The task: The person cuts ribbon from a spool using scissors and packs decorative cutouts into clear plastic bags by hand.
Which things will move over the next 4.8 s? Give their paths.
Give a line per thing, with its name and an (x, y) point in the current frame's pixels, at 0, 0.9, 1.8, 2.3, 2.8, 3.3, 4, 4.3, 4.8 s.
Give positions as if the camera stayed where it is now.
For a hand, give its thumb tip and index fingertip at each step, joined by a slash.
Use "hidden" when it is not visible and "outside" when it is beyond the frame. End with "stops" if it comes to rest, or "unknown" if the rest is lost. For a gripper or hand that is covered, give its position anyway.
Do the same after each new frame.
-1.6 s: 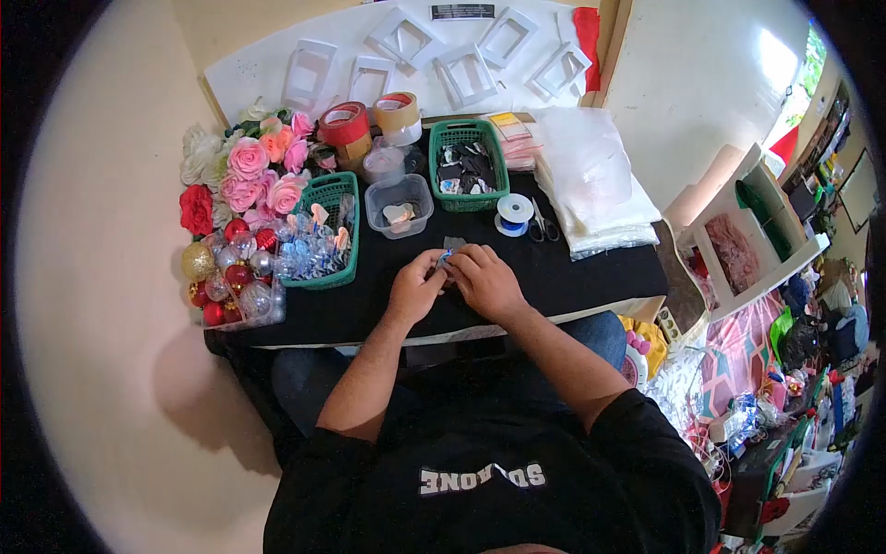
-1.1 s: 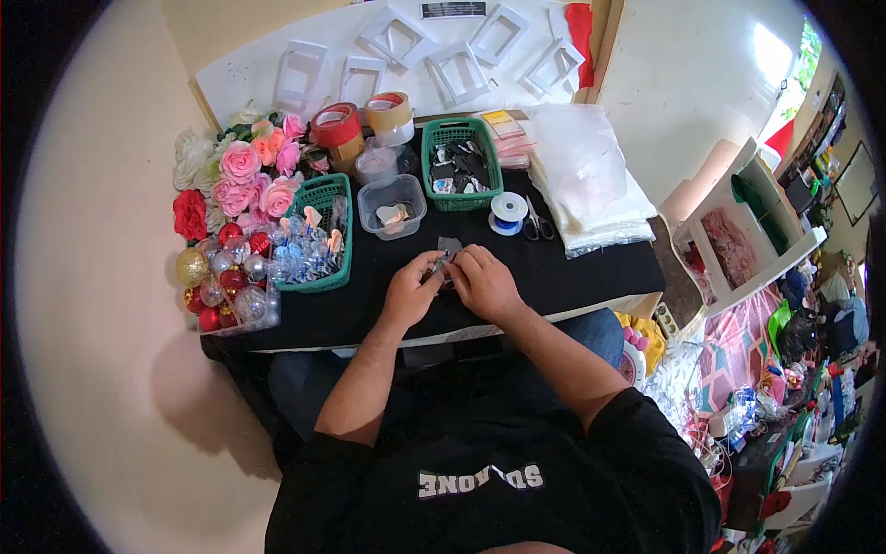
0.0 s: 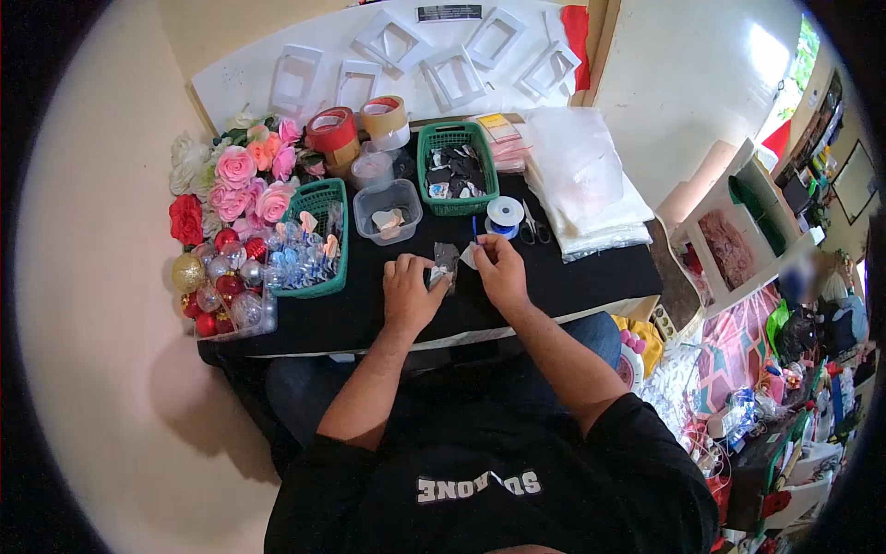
clear plastic bag with cutout inside: (443, 267) (433, 260) (415, 259) (421, 262) (419, 262) (420, 262) (421, 266) (420, 270) (429, 266)
blue ribbon with small blue tag: (472, 249) (458, 260) (430, 261) (440, 263) (436, 260) (427, 264) (427, 263) (423, 261) (438, 258)
left hand: (442, 277)/(429, 263) (423, 261)/(420, 259) (404, 258)/(404, 253) (414, 261)/(414, 255) (412, 261)/(411, 256) (409, 258)/(413, 259) (412, 260)/(420, 258) (412, 263)/(423, 260) (418, 269)/(424, 263)
right hand: (474, 247)/(478, 243) (461, 256)/(460, 252) (431, 258)/(433, 250) (434, 255)/(436, 247) (437, 252)/(436, 248) (429, 257)/(432, 261) stops

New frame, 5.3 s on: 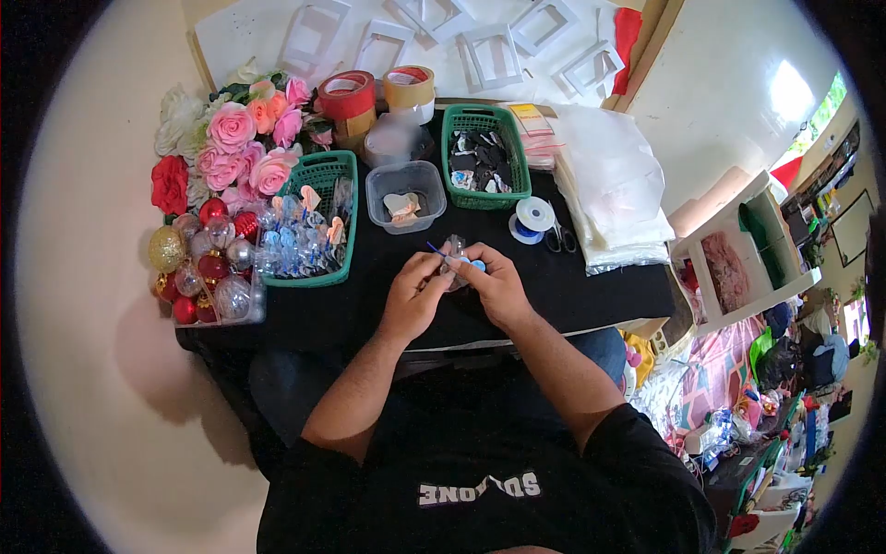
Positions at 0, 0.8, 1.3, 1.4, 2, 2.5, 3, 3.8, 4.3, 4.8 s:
left hand: (448, 278)/(450, 263) (436, 262)/(441, 252) (436, 264)/(442, 254) (436, 260)/(440, 250) (437, 261)/(441, 262) (431, 258)/(435, 258) (435, 262)/(437, 265) (436, 260)/(438, 267) (446, 376)/(470, 327) (132, 542)/outside

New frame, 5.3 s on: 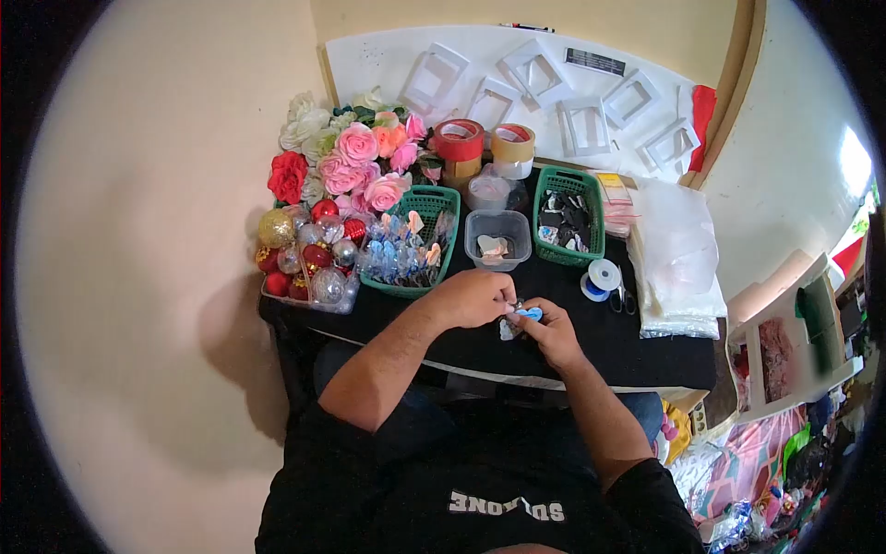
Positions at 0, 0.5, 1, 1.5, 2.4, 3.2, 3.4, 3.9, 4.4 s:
clear plastic bag with cutout inside: (511, 323) (420, 210) (414, 232) (413, 233) (413, 233) hidden hidden hidden hidden
blue ribbon with small blue tag: (529, 314) (423, 191) (416, 221) (414, 219) (414, 219) hidden hidden hidden hidden
left hand: (510, 311)/(507, 298) (410, 198)/(411, 184) (407, 231)/(405, 221) (412, 231)/(401, 220) (485, 300)/(480, 298) (556, 248)/(549, 240) (577, 245)/(565, 234) (571, 238)/(562, 230) (569, 231)/(570, 209)
right hand: (517, 319)/(514, 313) (510, 319)/(512, 315) (512, 317)/(511, 320) (512, 316)/(512, 323) (517, 312)/(517, 321) (530, 300)/(525, 309) (529, 302)/(523, 309) (528, 303)/(524, 311) (555, 283)/(542, 288)

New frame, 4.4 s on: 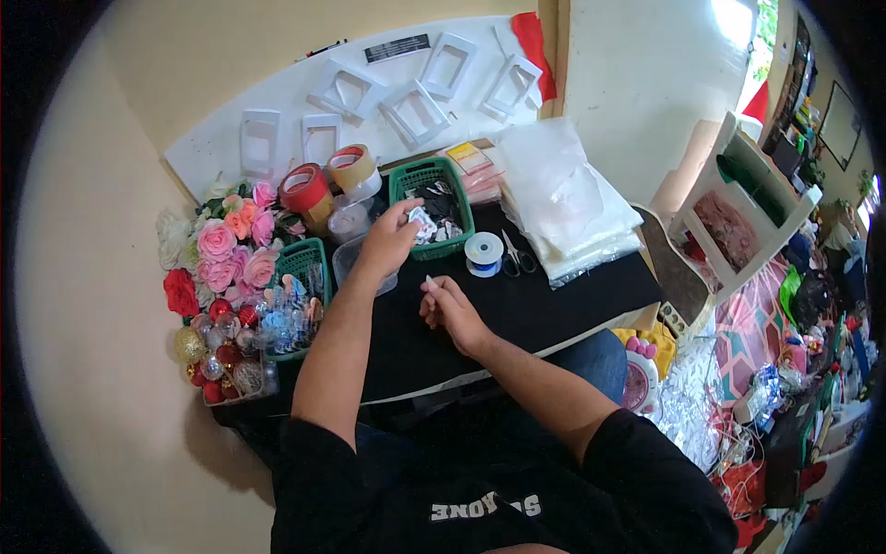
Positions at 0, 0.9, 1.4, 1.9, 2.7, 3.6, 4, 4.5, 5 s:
white and purple decorative cutout: (419, 222) (409, 322) (411, 326) (420, 324) (429, 315) (427, 310) (439, 299) (445, 286) (441, 294)
small clear plastic bag: hidden hidden hidden hidden hidden (402, 312) (408, 320) (420, 325) (427, 326)
left hand: (420, 228)/(416, 205) (410, 323)/(409, 310) (412, 320)/(412, 318) (418, 323)/(410, 318) (427, 331)/(419, 315) (398, 313)/(397, 309) (405, 318)/(409, 319) (415, 322)/(416, 323) (421, 325)/(419, 321)
right hand: (427, 284)/(421, 293) (414, 300)/(420, 309) (445, 295)/(456, 292) (552, 233)/(564, 212) (565, 257)/(574, 234) (427, 310)/(427, 286) (436, 289)/(441, 287) (451, 272)/(451, 274) (445, 278)/(446, 280)

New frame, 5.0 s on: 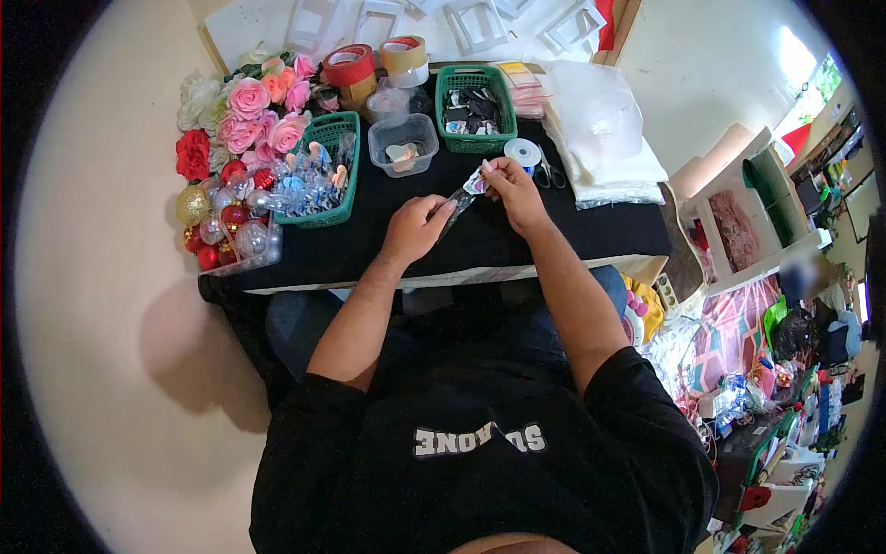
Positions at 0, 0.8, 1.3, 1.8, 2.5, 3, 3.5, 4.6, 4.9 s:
white and purple decorative cutout: (476, 181) (461, 195) (451, 196) (446, 202) (456, 196) stops
small clear plastic bag: (455, 211) (450, 225) (445, 232) (442, 232) (444, 220) (443, 221) (443, 221) (437, 196) (443, 196)
left hand: (451, 207)/(447, 205) (456, 214)/(446, 210) (453, 210)/(448, 208) (456, 211)/(447, 213) (446, 206)/(445, 206) (447, 205)/(445, 207) (448, 205)/(448, 203) (433, 204)/(439, 190) (435, 203)/(439, 190)
right hand: (485, 166)/(484, 171) (469, 179)/(474, 183) (463, 185)/(464, 189) (457, 194)/(455, 195) (471, 185)/(471, 188) (464, 192)/(463, 178) (463, 196)/(460, 190) (468, 191)/(463, 195) (470, 192)/(465, 200)

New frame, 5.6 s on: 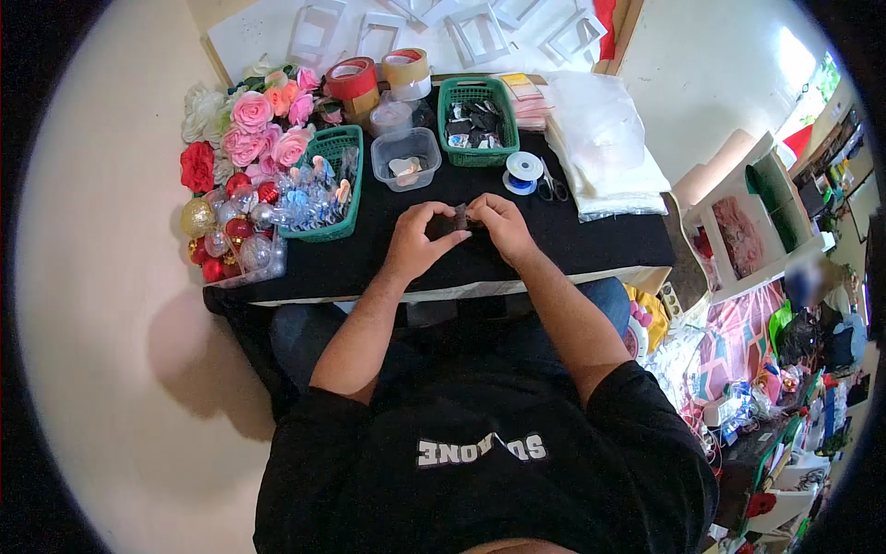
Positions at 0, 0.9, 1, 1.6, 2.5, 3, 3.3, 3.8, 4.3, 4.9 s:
white and purple decorative cutout: (458, 217) (453, 219) (453, 217) (428, 210) (437, 221) stops
small clear plastic bag: (448, 222) (443, 223) (443, 222) (421, 233) (428, 244) stops
left hand: (465, 238)/(451, 216) (466, 237)/(453, 206) (465, 236)/(452, 206) (420, 199)/(433, 202) (430, 204)/(446, 216) (437, 208)/(446, 212) stops
right hand: (473, 209)/(469, 215) (468, 209)/(469, 215) (467, 206)/(469, 209) (453, 225)/(458, 194) (450, 228)/(456, 211) (451, 224)/(458, 212) (453, 220)/(460, 210) (451, 224)/(461, 216) (448, 227)/(458, 218) (446, 229)/(455, 220)

